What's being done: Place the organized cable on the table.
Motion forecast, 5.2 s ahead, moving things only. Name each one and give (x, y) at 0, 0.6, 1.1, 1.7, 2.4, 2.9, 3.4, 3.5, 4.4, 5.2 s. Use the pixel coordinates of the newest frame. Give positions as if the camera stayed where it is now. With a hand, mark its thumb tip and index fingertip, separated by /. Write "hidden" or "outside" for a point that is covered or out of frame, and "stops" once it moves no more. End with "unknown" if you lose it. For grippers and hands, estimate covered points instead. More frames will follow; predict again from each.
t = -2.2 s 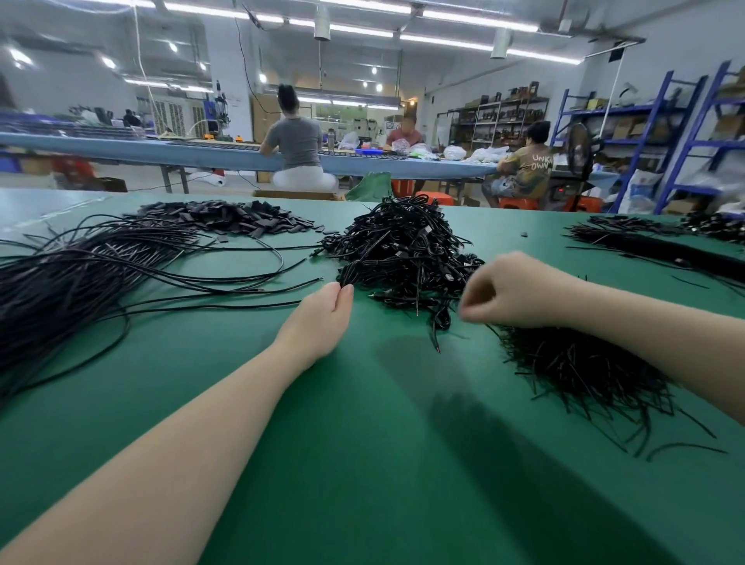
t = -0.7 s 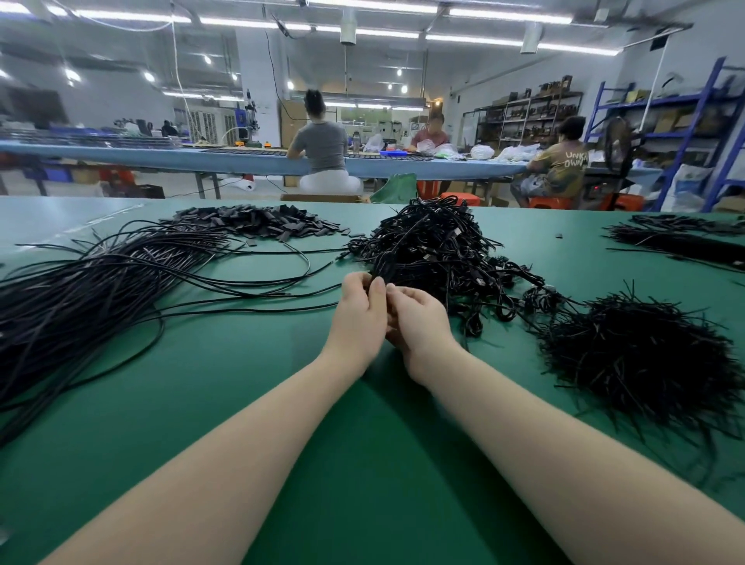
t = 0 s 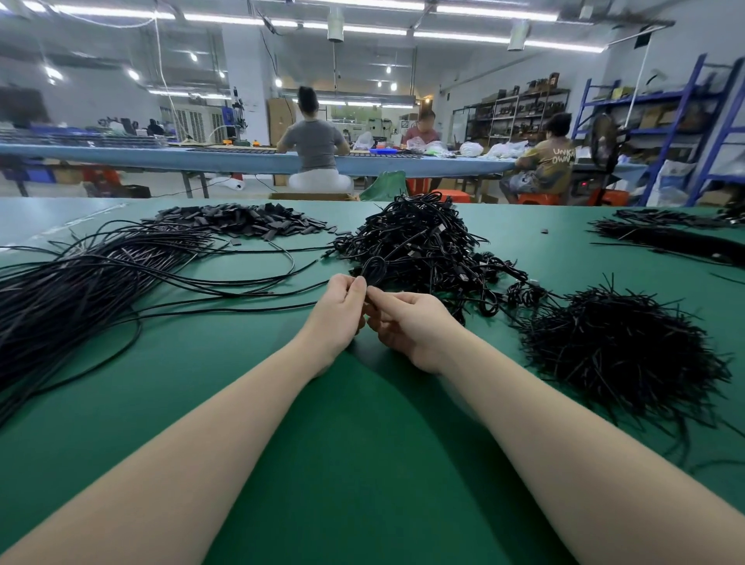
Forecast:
black USB cable: (372, 275) (341, 294) (344, 292) (362, 278) (359, 289) (374, 290) (359, 278) (364, 280) (313, 265) hidden
left hand: (359, 275)/(364, 290) (360, 291)/(346, 306) (362, 269)/(349, 262) (371, 289)/(374, 279) (356, 295)/(373, 279) (371, 279)/(372, 279) (353, 270)/(369, 265) (354, 280)/(381, 268) (329, 305)/(331, 319) (135, 286)/(147, 279)
right hand: (362, 290)/(362, 302) (371, 298)/(374, 298) (367, 285)/(363, 291) (379, 279)/(369, 278) (379, 279)/(373, 279) (388, 279)/(379, 276) (386, 284)/(382, 284) (387, 279)/(381, 279) (351, 274)/(345, 268) (357, 329)/(354, 328)

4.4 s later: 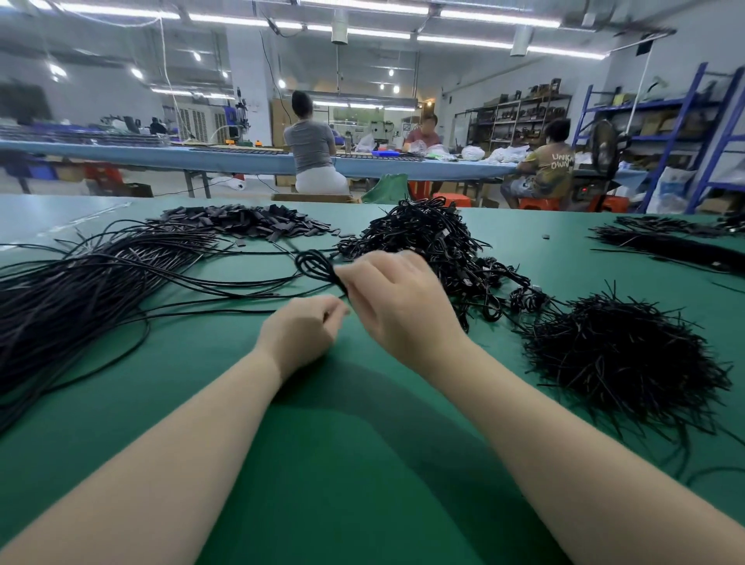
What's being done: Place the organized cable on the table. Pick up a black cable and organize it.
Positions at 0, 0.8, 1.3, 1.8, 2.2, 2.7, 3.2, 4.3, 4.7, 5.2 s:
black USB cable: hidden hidden hidden hidden (362, 330) (349, 351) (315, 290) (302, 263) (308, 298) (313, 233)
left hand: (335, 308)/(336, 322) (144, 286)/(155, 279) unknown
right hand: (358, 278)/(353, 273) (362, 332)/(359, 331) (363, 331)/(358, 329) (362, 318)/(368, 283) (396, 288)/(379, 268) (407, 274)/(392, 281) (331, 317)/(317, 323) (319, 303)/(295, 322) (367, 266)/(384, 295) (363, 279)/(388, 310)

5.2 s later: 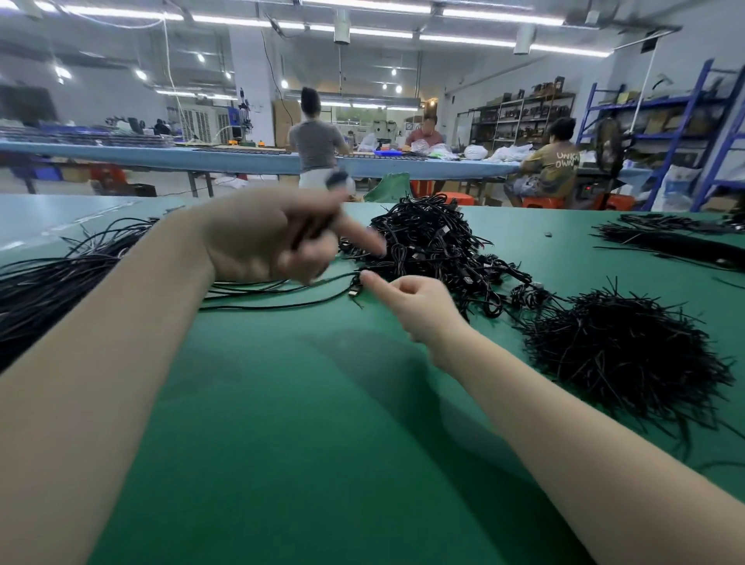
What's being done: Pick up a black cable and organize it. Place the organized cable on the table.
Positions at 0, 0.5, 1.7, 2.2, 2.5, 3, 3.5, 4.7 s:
black USB cable: (312, 227) (323, 243) (354, 297) (354, 291) (361, 286) (381, 287) (377, 281) (358, 280)
left hand: (355, 192)/(381, 248) (335, 179)/(356, 203) (371, 254)/(383, 274) (365, 259)/(376, 281) (372, 263)/(387, 286) (351, 293)/(358, 260) (375, 294)/(356, 306) (358, 290)/(343, 317)
right hand: (362, 274)/(387, 305) (347, 281)/(330, 304) (355, 281)/(339, 307) (342, 296)/(342, 297) (371, 305)/(373, 309) (397, 299)/(400, 313) (402, 268)/(409, 239) (595, 280)/(628, 283)

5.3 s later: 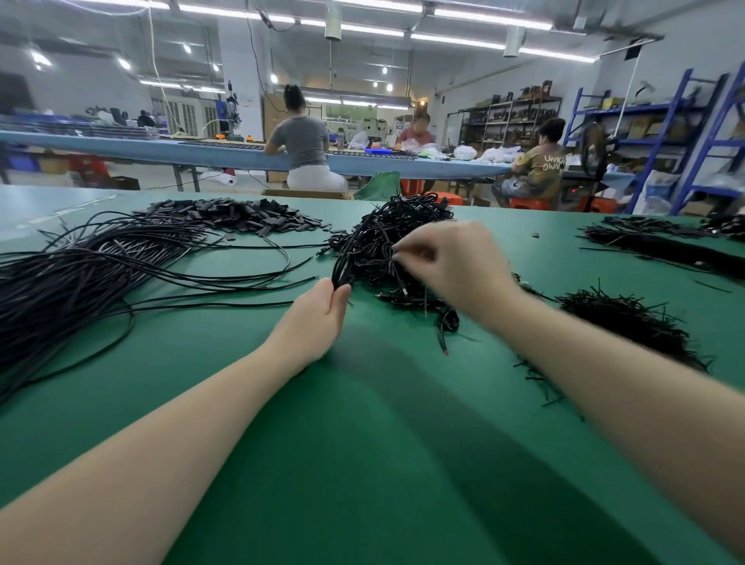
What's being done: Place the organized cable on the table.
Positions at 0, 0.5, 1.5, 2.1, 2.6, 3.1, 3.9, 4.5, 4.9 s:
black USB cable: (342, 271) (352, 281) (370, 282) (356, 291) (358, 306) (362, 281) (372, 296) (362, 293) (380, 297)
black twist tie: (393, 254) hidden hidden (366, 300) (367, 293) (371, 288) (377, 280) (370, 286) hidden
left hand: (347, 284)/(330, 309) (354, 306)/(355, 292) (376, 286)/(374, 290) (363, 283)/(364, 288) (368, 281)/(365, 328) (367, 291)/(373, 282) (356, 307)/(378, 274) (365, 278)/(356, 274) (373, 304)/(376, 279)
right hand: (399, 253)/(393, 245) (352, 291)/(345, 289) (374, 285)/(381, 295) (363, 299)/(365, 308) (380, 296)/(385, 303) (375, 287)/(367, 289) (387, 283)/(381, 279) (393, 289)/(387, 296) (398, 291)/(390, 296)

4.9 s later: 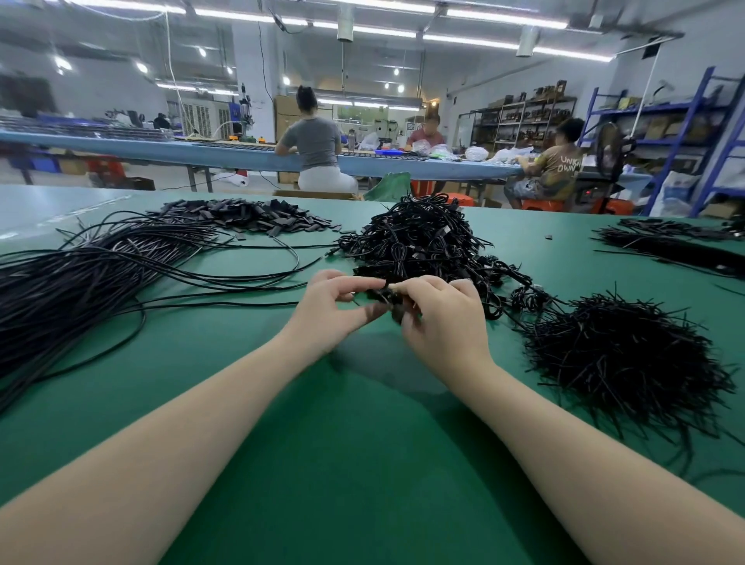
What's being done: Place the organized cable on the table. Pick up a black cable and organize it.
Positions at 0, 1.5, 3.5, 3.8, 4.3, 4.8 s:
black USB cable: (389, 298) (351, 294) hidden hidden hidden hidden
black USB cable: hidden hidden (214, 320) (237, 315) (278, 306) (320, 296)
left hand: (381, 305)/(385, 280) (345, 284)/(350, 282) (305, 250)/(294, 259) unknown
right hand: (407, 292)/(399, 297) (379, 277)/(369, 278) (367, 326)/(362, 322) (365, 325)/(361, 319) (365, 324)/(362, 321) (383, 288)/(424, 231)

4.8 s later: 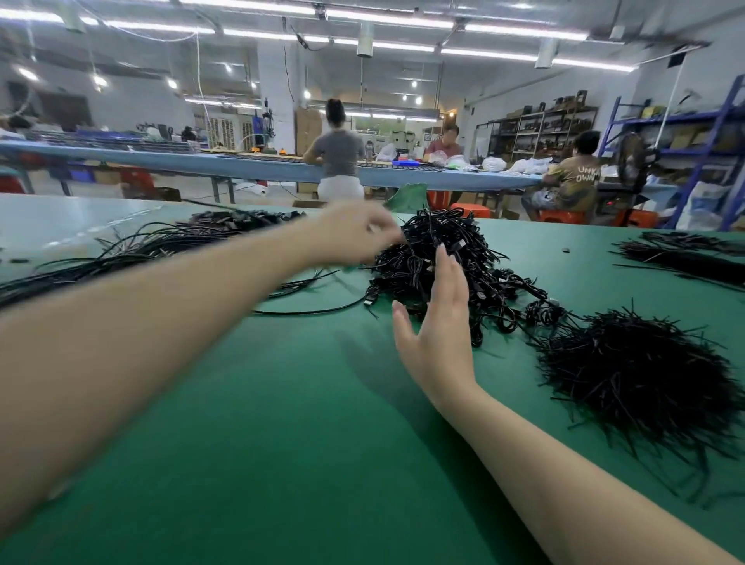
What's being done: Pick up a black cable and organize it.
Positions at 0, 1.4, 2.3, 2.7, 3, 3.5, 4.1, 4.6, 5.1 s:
black USB cable: (338, 308) (322, 289) (321, 251) (323, 241) (342, 308) (345, 282) (382, 298) (386, 303) (384, 292)
left hand: (402, 218)/(404, 229) (287, 194)/(311, 203) (331, 193)/(337, 219) (325, 183)/(360, 191) (382, 286)/(390, 327) (352, 216)/(354, 230) (400, 256)/(403, 280) (393, 259)/(407, 278) (389, 270)/(404, 287)
right hand: (398, 300)/(437, 246) (346, 332)/(340, 349) (372, 305)/(379, 334) (352, 318)/(338, 335) (390, 277)/(405, 309) (382, 298)/(362, 310) (387, 298)/(378, 305) (394, 290)/(376, 306) (375, 302)/(375, 315)

